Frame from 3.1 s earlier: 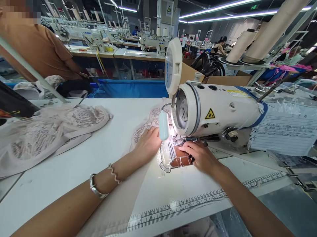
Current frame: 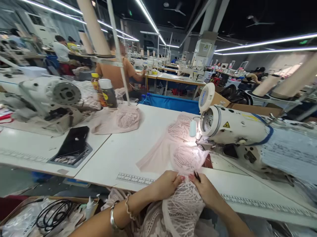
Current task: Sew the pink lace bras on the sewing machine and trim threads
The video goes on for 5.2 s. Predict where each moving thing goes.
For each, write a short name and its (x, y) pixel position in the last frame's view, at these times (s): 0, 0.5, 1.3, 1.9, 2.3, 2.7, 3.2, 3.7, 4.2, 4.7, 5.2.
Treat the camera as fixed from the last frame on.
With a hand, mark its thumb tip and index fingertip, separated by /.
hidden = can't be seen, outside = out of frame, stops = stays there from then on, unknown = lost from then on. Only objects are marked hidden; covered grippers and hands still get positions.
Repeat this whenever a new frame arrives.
pink lace bra: (184, 178) (183, 175) (177, 175) (207, 179) (201, 177) (201, 177) (201, 178) (201, 178) (202, 179) (200, 175) (197, 172)
thread snips with black blades: (197, 176) (183, 172) (193, 185) (219, 166) (204, 153) (202, 158) (197, 161) (197, 161) (201, 158) (199, 159) (207, 165)
left hand: (186, 176)/(175, 185) (183, 184)/(180, 194) (163, 138)/(157, 136) (199, 181)/(208, 172) (194, 157)/(198, 156) (197, 165)/(197, 155) (197, 164)/(197, 157) (197, 163)/(197, 152) (193, 165)/(198, 159) (187, 159)/(195, 162) unknown
right hand: (185, 172)/(187, 182) (182, 170)/(183, 176) (189, 185)/(192, 191) (219, 168)/(222, 173) (201, 154)/(201, 156) (201, 156)/(200, 157) (201, 157)/(195, 153) (202, 160)/(195, 151) (203, 159)/(201, 156) (203, 158)/(196, 153) (203, 161)/(203, 163)

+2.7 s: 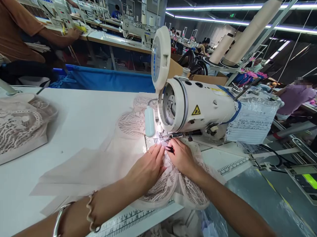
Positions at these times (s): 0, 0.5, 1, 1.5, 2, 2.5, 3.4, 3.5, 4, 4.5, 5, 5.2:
pink lace bra: (172, 174) (172, 176) (172, 176) (174, 176) (170, 173) (166, 172) (166, 164) (166, 164) (165, 162) (165, 158) stops
thread snips with black blades: (170, 149) (165, 155) (165, 155) (169, 149) (167, 153) (176, 159) (172, 154) (173, 155) (172, 153) (174, 152) (180, 160) (179, 158)
left hand: (166, 164)/(165, 149) (166, 163)/(165, 152) (165, 162)/(163, 146) (161, 165)/(166, 153) (153, 160)/(163, 159) unknown
right hand: (168, 148)/(168, 149) (168, 150)/(162, 146) (170, 152)/(162, 142) (171, 150)/(168, 146) (171, 150)/(163, 147) (172, 156)/(172, 157) (175, 153)/(163, 145) (176, 152)/(164, 146) (177, 150)/(163, 146) (176, 145)/(166, 146) (182, 151)/(168, 151) (180, 150)/(167, 151)

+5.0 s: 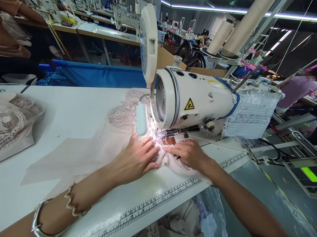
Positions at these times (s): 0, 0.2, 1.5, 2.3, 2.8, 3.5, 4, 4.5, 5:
pink lace bra: (123, 115) (123, 115) (73, 116) outside hidden hidden hidden hidden hidden
pink lace bra: (161, 158) (161, 158) (161, 149) stops
thread snips with black blades: (177, 157) (176, 155) (152, 183) (112, 147) (140, 228) outside outside outside outside
left hand: (160, 163)/(159, 150) (160, 164)/(158, 150) (22, 66)/(64, 73) unknown
right hand: (178, 148)/(164, 149) (177, 147)/(164, 148) (140, 179)/(142, 194) (109, 126)/(111, 143) outside unknown

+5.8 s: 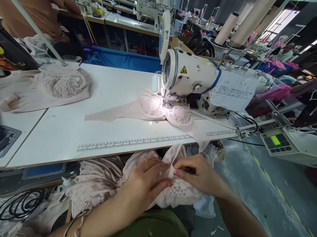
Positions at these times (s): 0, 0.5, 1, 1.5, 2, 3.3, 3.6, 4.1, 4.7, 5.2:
pink lace bra: (176, 184) (165, 179) (163, 171) (164, 171) (170, 179) (170, 168) (171, 164) (172, 162) (182, 172) (185, 169)
thread snips with black blades: (188, 170) (184, 172) (204, 158) (195, 158) (209, 170) (218, 162) (214, 160) (220, 155) (207, 159) (212, 157)
left hand: (170, 174)/(170, 167) (162, 165)/(159, 168) (147, 155)/(147, 157) (152, 164)/(153, 164) (155, 164)/(155, 167) (151, 153)/(154, 153) (152, 151)/(153, 153) (154, 150)/(155, 150) (188, 154)/(184, 164) (186, 151)/(181, 161)
right hand: (176, 170)/(179, 178) (175, 168)/(176, 174) (189, 155)/(189, 159) (186, 153)/(181, 155) (199, 178)/(197, 181) (203, 162)/(204, 167) (200, 154)/(207, 161) (204, 150)/(204, 154) (189, 162)/(195, 156) (198, 154)/(199, 157)

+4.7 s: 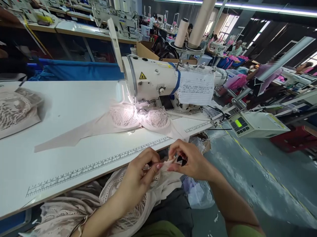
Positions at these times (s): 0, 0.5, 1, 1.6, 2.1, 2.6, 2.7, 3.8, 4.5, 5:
pink lace bra: (158, 181) (160, 177) (161, 178) (160, 176) (160, 178) (157, 175) (157, 175) (152, 192) (138, 184) (146, 170)
thread snips with black blades: (181, 160) (186, 156) (186, 158) (174, 156) (168, 157) (179, 159) (177, 164) (219, 164) (173, 119) (167, 115)
left hand: (161, 160)/(159, 172) (159, 158)/(157, 169) (169, 161)/(167, 160) (170, 159)/(168, 160) (166, 160)/(165, 165) (165, 157)/(164, 159) (164, 156)/(163, 159) unknown
right hand: (165, 168)/(170, 160) (173, 157)/(175, 159) (171, 159)/(175, 155) (177, 151)/(171, 159) (165, 163)/(170, 158) (171, 163)/(172, 162) (169, 168)/(171, 167) (187, 177)/(187, 175) (172, 120)/(162, 117) unknown

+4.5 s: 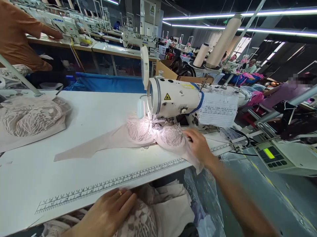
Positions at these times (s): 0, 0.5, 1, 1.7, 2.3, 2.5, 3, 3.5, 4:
pink lace bra: (146, 214) (156, 195) (156, 195) hidden hidden hidden hidden hidden hidden
pink lace bra: (156, 134) (155, 134) (155, 137) (154, 137) (152, 137) (154, 137) (154, 136) (150, 138) (149, 140)
thread snips with black blades: (190, 139) (183, 133) (177, 128) (165, 138) (162, 134) (163, 134) (164, 138) stops
left hand: (134, 196)/(138, 198) (150, 139)/(152, 142) (145, 140)/(152, 142) (144, 131)/(150, 134) (142, 129)/(149, 131) (152, 139)/(149, 141) (151, 138)/(154, 132) (143, 133)/(153, 131) (149, 139)/(157, 136)

